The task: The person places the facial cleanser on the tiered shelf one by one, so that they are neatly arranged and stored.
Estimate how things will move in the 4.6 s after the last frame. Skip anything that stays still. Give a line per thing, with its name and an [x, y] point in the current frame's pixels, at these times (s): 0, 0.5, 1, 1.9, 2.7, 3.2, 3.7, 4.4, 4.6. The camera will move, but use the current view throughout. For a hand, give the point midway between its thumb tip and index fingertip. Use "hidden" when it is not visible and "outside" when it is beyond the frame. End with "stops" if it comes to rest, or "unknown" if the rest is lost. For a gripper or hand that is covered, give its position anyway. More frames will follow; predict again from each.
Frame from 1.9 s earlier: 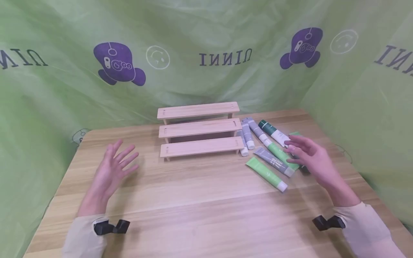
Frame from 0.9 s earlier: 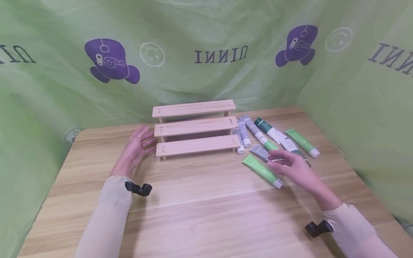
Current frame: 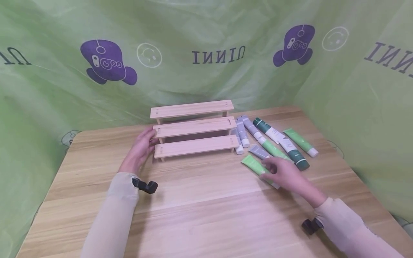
light green cleanser tube: [259, 170] [259, 170] [257, 159] [222, 124] [180, 98] [165, 92] [160, 93] stops
right hand: [262, 170] [262, 172] [259, 159] [224, 124] [182, 99] [166, 94] [160, 94] stops

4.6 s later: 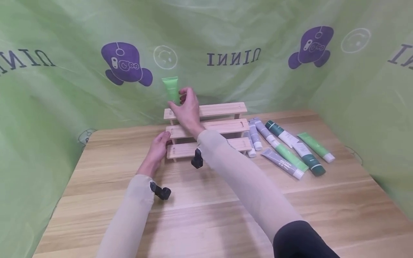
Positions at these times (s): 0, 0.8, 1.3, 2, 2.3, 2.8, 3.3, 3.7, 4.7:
gray cleanser tube: [282, 163] [282, 163] [282, 163] [282, 163] [282, 163] [283, 163] [281, 164] [281, 162] [251, 131]
right hand: [173, 97] [208, 109] [262, 135] [293, 161] [289, 164] [286, 166] [286, 169] [285, 167] [252, 137]

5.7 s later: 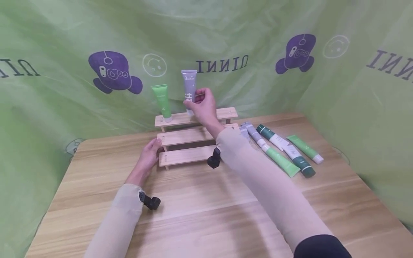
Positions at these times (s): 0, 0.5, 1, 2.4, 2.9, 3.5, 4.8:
right hand: [190, 97] [186, 100] [186, 102] [197, 107] [226, 128] [295, 149] [301, 159]

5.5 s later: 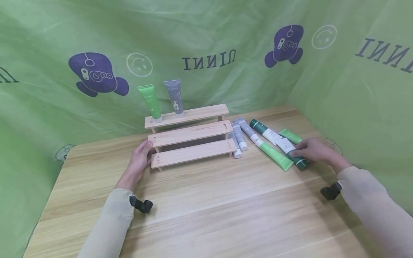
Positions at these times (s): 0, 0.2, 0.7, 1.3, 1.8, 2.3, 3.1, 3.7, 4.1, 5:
white and dark green tube: [292, 153] [292, 154] [295, 149] [280, 133] [253, 116] [222, 98] [195, 91] [198, 97] stops
right hand: [294, 153] [295, 152] [299, 148] [284, 134] [255, 116] [224, 98] [195, 91] [198, 97] [198, 97] [227, 108]

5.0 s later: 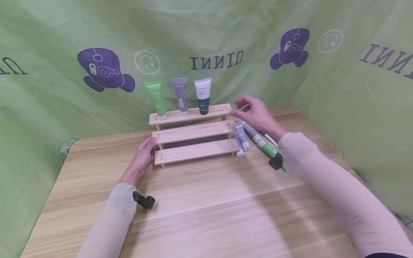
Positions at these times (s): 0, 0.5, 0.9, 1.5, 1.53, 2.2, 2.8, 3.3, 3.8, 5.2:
light green cleanser tube: [272, 152] [272, 152] [272, 152] [272, 152] [272, 152] [278, 154] [280, 154] [279, 149] [258, 143] [225, 108]
right hand: [233, 108] [261, 131] [273, 146] [280, 149] [279, 149] [276, 154] [277, 153] [277, 148] [255, 135] [221, 117]

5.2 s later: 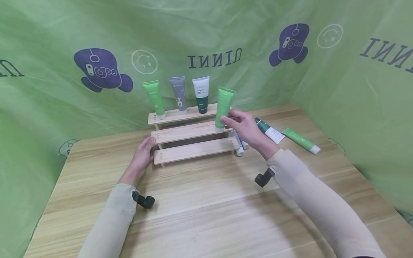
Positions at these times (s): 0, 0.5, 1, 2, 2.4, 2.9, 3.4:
light green cleanser tube: [224, 107] [203, 106] [181, 109] [157, 123] stops
right hand: [220, 116] [201, 110] [180, 112] [156, 125] [157, 125] [188, 132] [276, 129]

